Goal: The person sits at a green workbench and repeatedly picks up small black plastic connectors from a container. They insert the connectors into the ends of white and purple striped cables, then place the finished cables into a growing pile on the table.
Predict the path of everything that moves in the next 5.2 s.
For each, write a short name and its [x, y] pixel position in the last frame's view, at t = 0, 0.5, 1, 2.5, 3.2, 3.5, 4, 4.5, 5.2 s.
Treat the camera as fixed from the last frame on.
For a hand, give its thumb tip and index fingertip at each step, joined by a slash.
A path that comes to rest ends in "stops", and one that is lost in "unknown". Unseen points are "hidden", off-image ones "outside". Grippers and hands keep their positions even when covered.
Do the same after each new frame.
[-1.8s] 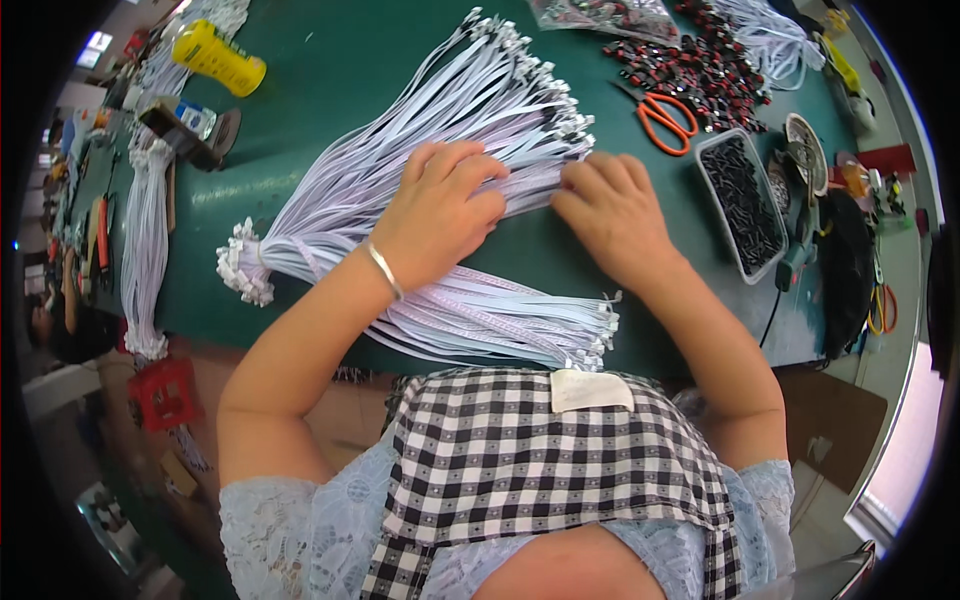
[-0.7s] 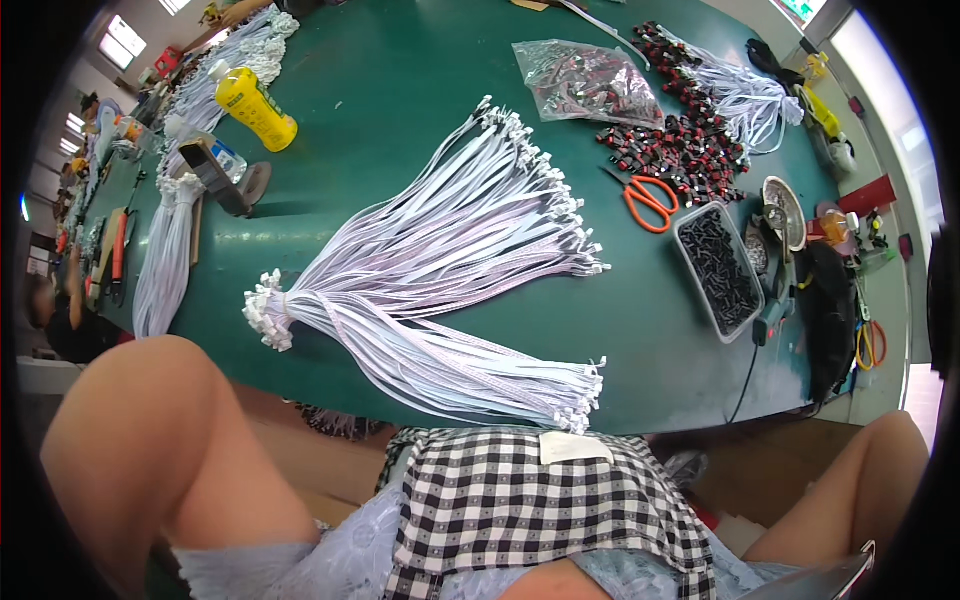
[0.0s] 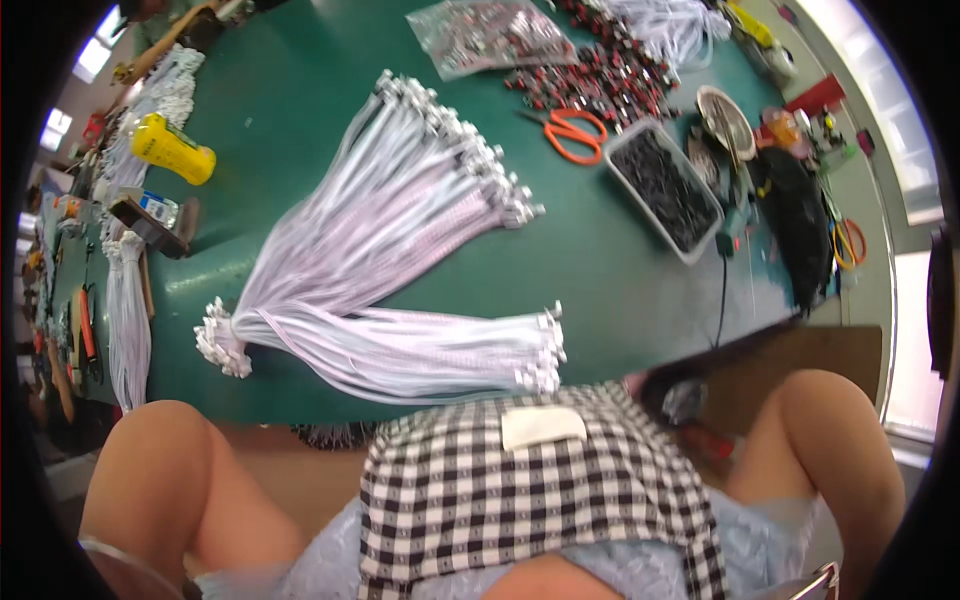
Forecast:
small black connector: hidden hidden hidden hidden hidden hidden [568, 278] [544, 289] [529, 297]

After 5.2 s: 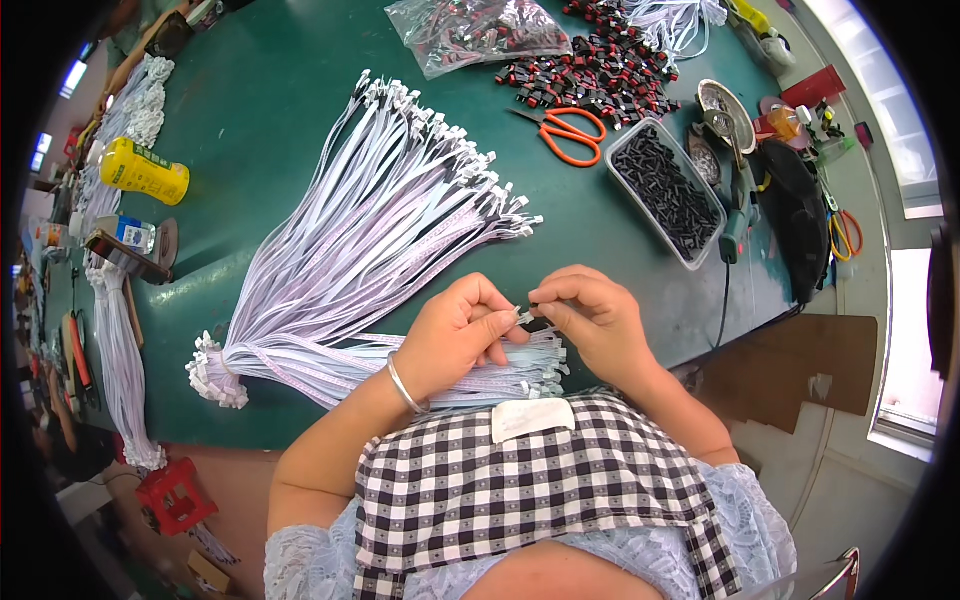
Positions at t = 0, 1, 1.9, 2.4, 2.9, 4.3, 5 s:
white and purple striped cable: [378, 336] [376, 339] [375, 339] [378, 309] hidden hidden hidden
small black connector: [531, 312] [527, 313] [517, 324] [510, 263] [510, 262] hidden hidden
small black connector: hidden hidden hidden hidden hidden [559, 265] [532, 301]
left hand: [510, 314]/[507, 316] [513, 317]/[510, 317] [507, 328]/[513, 301] [503, 269]/[506, 255] [492, 282]/[491, 266] [509, 314]/[508, 309] [506, 315]/[505, 314]
right hand: [540, 311]/[536, 299] [538, 316]/[536, 305] [533, 329]/[526, 322] [526, 257]/[519, 237] [684, 216]/[682, 201] [564, 269]/[560, 259] [539, 299]/[537, 291]

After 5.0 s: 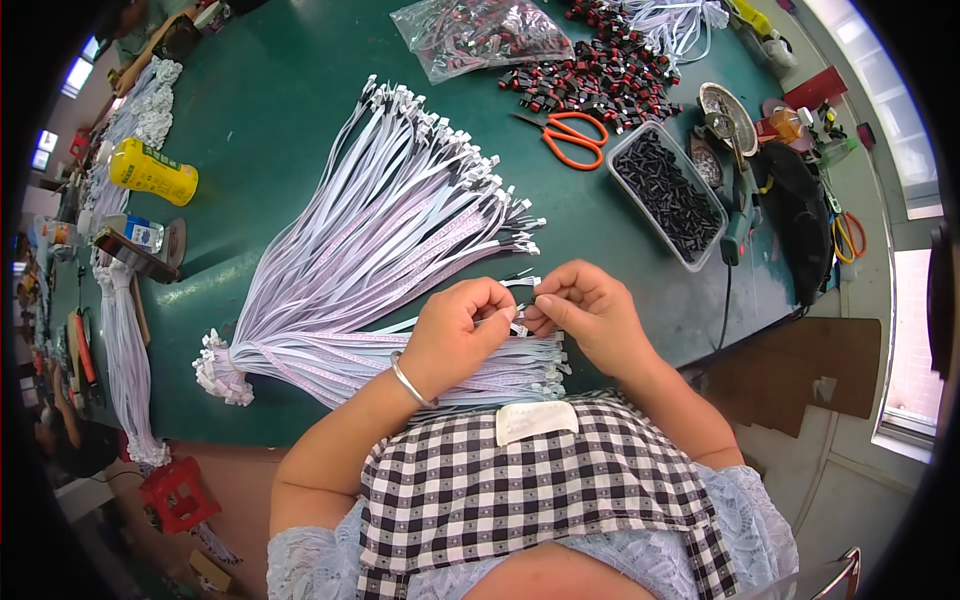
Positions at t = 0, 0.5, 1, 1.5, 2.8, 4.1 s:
left hand: [509, 316]/[508, 315] [507, 317]/[506, 314] [509, 321]/[507, 316] [506, 322]/[503, 317] [492, 277]/[490, 268] [511, 348]/[509, 336]
right hand: [541, 300]/[539, 292] [538, 306]/[535, 301] [533, 314]/[529, 305] [533, 314]/[529, 305] [677, 232]/[683, 216] [675, 208]/[679, 202]

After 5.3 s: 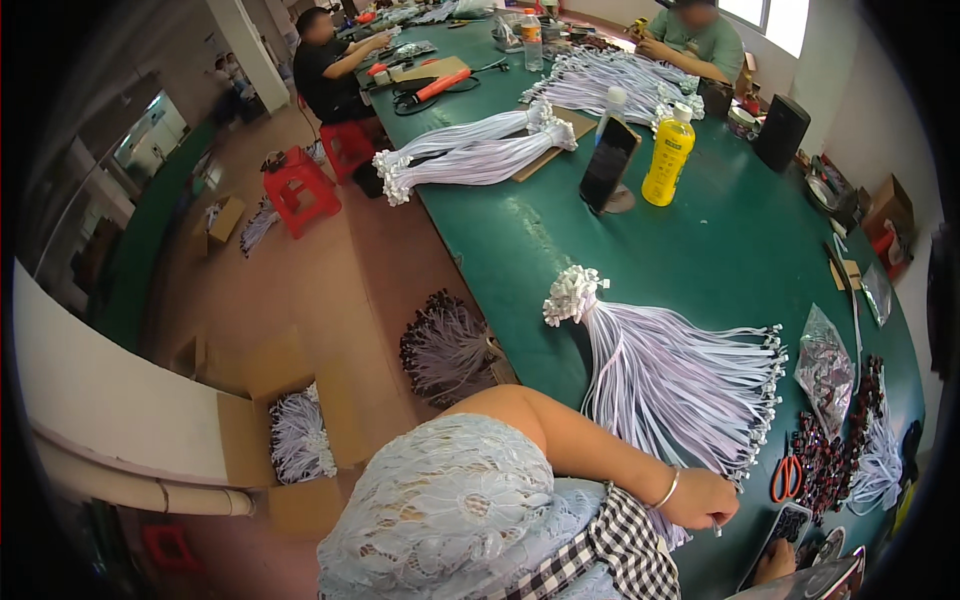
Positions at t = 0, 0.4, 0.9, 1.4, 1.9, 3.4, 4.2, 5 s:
white and purple striped cable: [607, 427] [612, 422] [645, 419] stops
small black connector: hidden hidden hidden hidden [725, 530] [705, 511] [701, 509] [682, 514]
left hand: [704, 525]/[710, 522] [708, 520]/[712, 516] [702, 511]/[713, 507] [695, 510]/[700, 502] [688, 516]/[688, 510] [703, 501]/[698, 502] [692, 507]/[691, 506] [677, 514]/[699, 503]
right hand: [769, 557]/[774, 551] [774, 554]/[779, 542] [715, 559]/[722, 557] [706, 567]/[714, 560] [726, 534]/[733, 523] [707, 518]/[712, 513] [702, 514]/[705, 512] [683, 526]/[690, 520]

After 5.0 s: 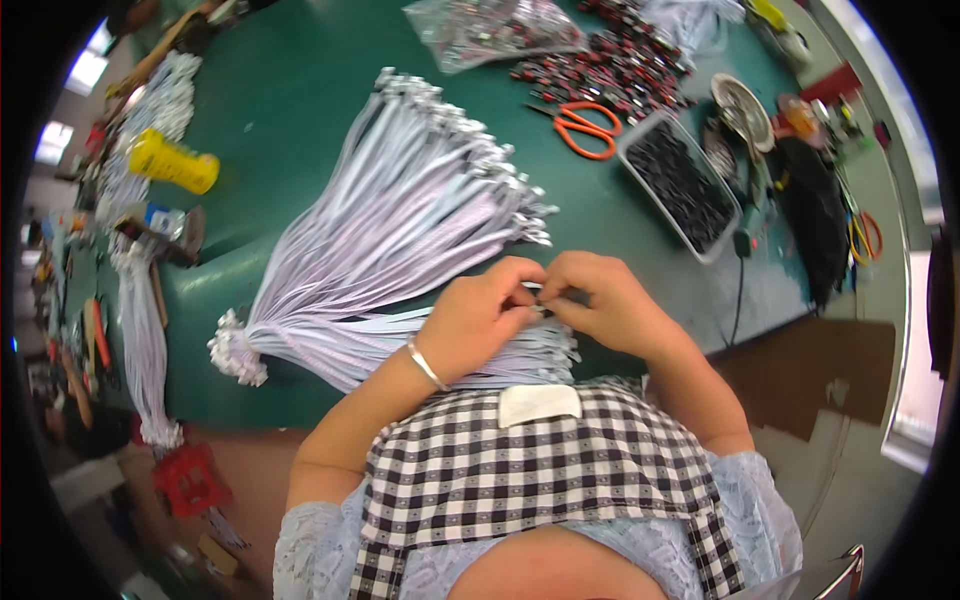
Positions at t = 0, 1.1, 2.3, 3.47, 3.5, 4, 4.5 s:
left hand: [533, 313]/[537, 277] [530, 282]/[531, 274] [533, 301]/[541, 281] [523, 304]/[519, 286] [522, 304]/[517, 286] [523, 290]/[518, 274] [518, 311]/[518, 293]
right hand: [559, 306]/[554, 297] [710, 197]/[708, 180] [622, 275]/[614, 256] [593, 284]/[582, 277] [591, 286]/[580, 279] [550, 274]/[549, 267] [551, 254]/[554, 249]

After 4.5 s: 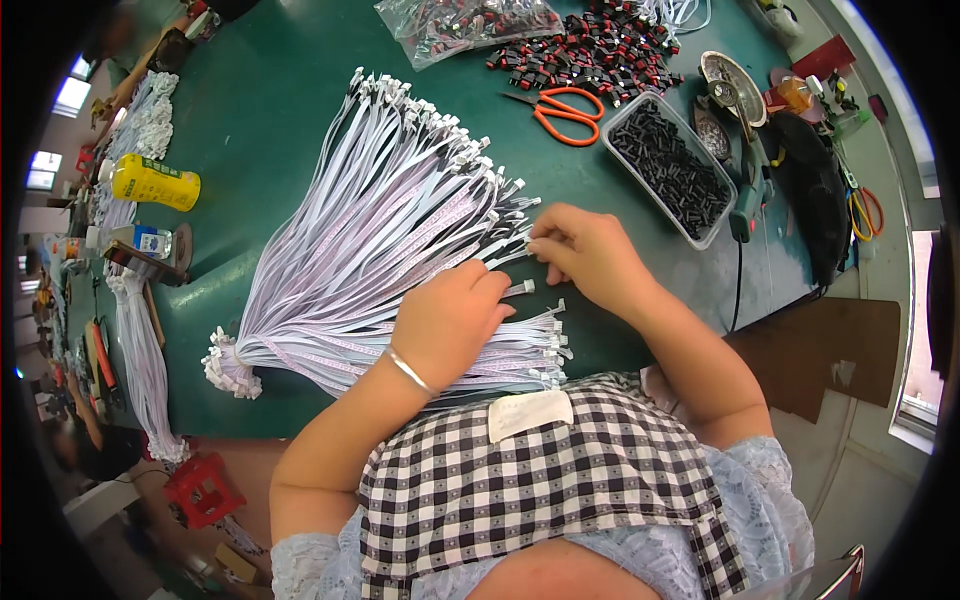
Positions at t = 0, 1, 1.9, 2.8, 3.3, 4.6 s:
small black connector: hidden [592, 261] [513, 280] [512, 253] [507, 265] [503, 274]
left hand: [503, 310]/[502, 292] [504, 299]/[516, 291] [501, 287]/[504, 280] [486, 273]/[489, 267] unknown
right hand: [534, 248]/[538, 243] [600, 258]/[596, 252] [531, 293]/[517, 276] [519, 257]/[515, 248] [516, 265]/[511, 254] [518, 277]/[511, 264]

